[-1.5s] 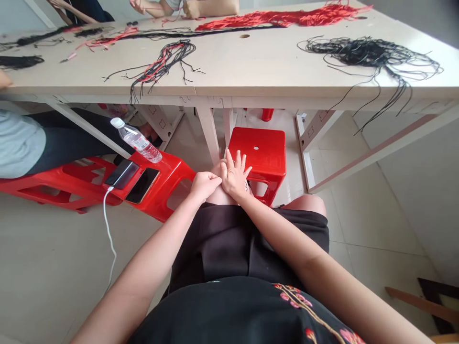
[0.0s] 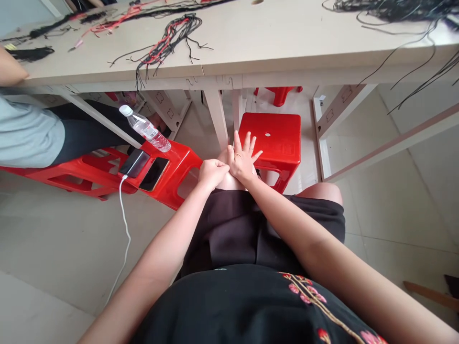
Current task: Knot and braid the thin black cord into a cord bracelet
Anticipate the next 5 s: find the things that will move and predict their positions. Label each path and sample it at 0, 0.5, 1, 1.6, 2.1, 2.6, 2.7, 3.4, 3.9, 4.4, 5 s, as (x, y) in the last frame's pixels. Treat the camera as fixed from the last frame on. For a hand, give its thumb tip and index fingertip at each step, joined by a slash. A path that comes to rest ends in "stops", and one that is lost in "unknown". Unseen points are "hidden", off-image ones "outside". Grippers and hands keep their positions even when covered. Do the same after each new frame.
thin black cord: hidden hidden hidden hidden hidden hidden hidden (224, 150) (224, 150) (215, 155) (207, 161)
left hand: (226, 169)/(227, 172) (222, 165)/(222, 168) (222, 160)/(220, 162) (222, 155)/(221, 158) (222, 153)/(222, 156) (225, 151)/(222, 155) (226, 151)/(223, 154) (221, 152)/(220, 147) (220, 148)/(218, 145) (210, 158)/(208, 156) (197, 166)/(196, 165)
right hand: (230, 146)/(237, 132) (227, 141)/(234, 127) (224, 136)/(233, 123) (225, 129)/(235, 116) (225, 125)/(234, 116) (228, 124)/(237, 116) (228, 124)/(238, 116) (228, 124)/(239, 115) (229, 122)/(239, 114) (232, 122)/(241, 115) (232, 124)/(242, 117)

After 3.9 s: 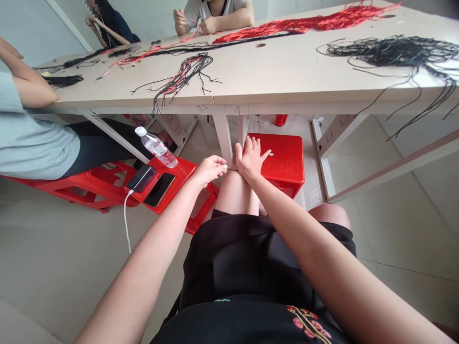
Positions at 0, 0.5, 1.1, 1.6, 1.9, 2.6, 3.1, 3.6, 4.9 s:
thin black cord: (231, 170) (223, 175) (215, 181) (212, 181) (221, 174) (240, 168) (247, 158) (283, 115) (273, 58)
left hand: (227, 169)/(226, 165) (219, 178)/(216, 176) (206, 186)/(205, 185) (203, 184)/(200, 184) (219, 181)/(217, 176) (240, 172)/(238, 176) (247, 158)/(244, 163) (273, 116)/(267, 124) (249, 63)/(249, 64)
right hand: (237, 145)/(246, 137) (240, 145)/(248, 138) (240, 146)/(249, 140) (241, 146)/(248, 141) (241, 147)/(248, 141) (245, 145)/(250, 142) (252, 149)/(248, 147) (304, 111)/(299, 121) (305, 49)/(302, 57)

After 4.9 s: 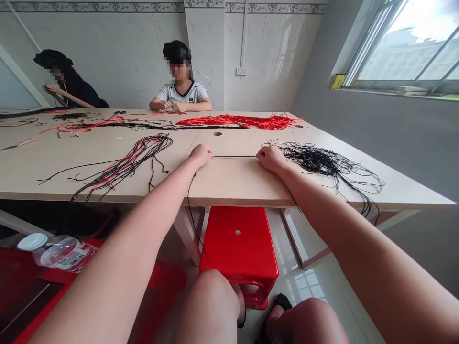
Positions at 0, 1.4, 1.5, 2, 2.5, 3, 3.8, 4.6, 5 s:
thin black cord: (234, 157) (234, 157) (233, 157) (223, 216) hidden hidden hidden hidden outside
left hand: (213, 158)/(213, 159) (212, 159)/(213, 160) (212, 159)/(213, 160) (214, 218)/(218, 191) unknown
right hand: (260, 154)/(258, 157) (258, 157)/(257, 158) (258, 156)/(257, 158) (228, 210)/(230, 216) unknown

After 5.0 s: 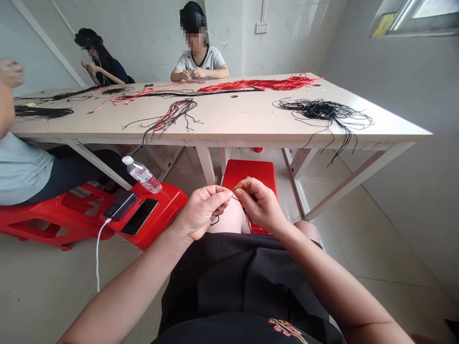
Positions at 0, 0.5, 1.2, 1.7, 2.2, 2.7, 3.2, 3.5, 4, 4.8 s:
thin black cord: (234, 197) (230, 201) (240, 203) (234, 207) (242, 203) (239, 202) (239, 203) (241, 204) (245, 207) (258, 210)
left hand: (232, 194)/(229, 199) (228, 200)/(224, 205) (241, 203)/(236, 210) (234, 197)/(231, 202) (242, 200)/(238, 207) (238, 200)/(236, 206) (240, 200)/(237, 206) (244, 208)/(239, 211) (244, 207)/(238, 214) (256, 215)/(250, 219)
right hand: (239, 192)/(238, 195) (278, 210)/(277, 211) (244, 207)/(243, 194) (240, 230)/(234, 229) (245, 202)/(248, 207) (244, 202)/(246, 209) (246, 202)/(249, 209) (245, 206)/(246, 212) (254, 187)/(254, 189) (259, 193)/(257, 192)

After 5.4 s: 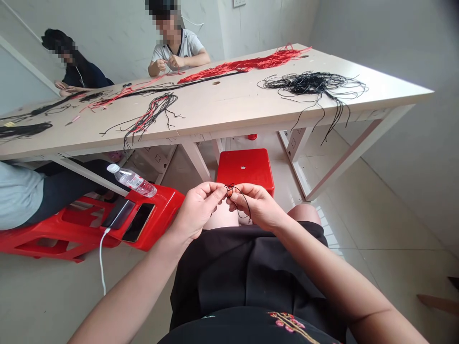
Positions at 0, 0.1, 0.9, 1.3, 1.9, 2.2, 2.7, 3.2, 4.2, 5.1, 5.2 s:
thin black cord: (230, 191) (230, 191) (228, 193) (228, 192) (232, 194) (231, 197) (229, 196) (236, 199) (244, 205) (236, 205) (236, 205)
left hand: (228, 187)/(226, 193) (227, 187)/(226, 192) (226, 189)/(222, 193) (227, 188)/(224, 192) (229, 191)/(228, 193) (227, 189)/(228, 192) (223, 187)/(224, 190) (238, 195)/(236, 200) (241, 200)/(239, 206) (233, 202)/(230, 209) (234, 203)/(231, 210)
right hand: (233, 195)/(231, 199) (232, 195)/(230, 199) (228, 199)/(236, 198) (234, 199)/(234, 197) (236, 197)/(234, 201) (238, 201)/(242, 204) (249, 221)/(245, 224) (239, 194)/(239, 198) (240, 195)/(242, 200) (241, 213)/(243, 200) (243, 208)/(246, 206)

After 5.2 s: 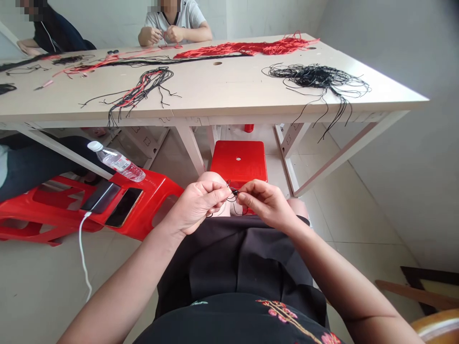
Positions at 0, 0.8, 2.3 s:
left hand: (232, 192)/(228, 199) (237, 201)/(234, 208) (223, 188)/(218, 199)
right hand: (241, 197)/(243, 196) (269, 172)/(262, 175) (237, 195)/(235, 197)

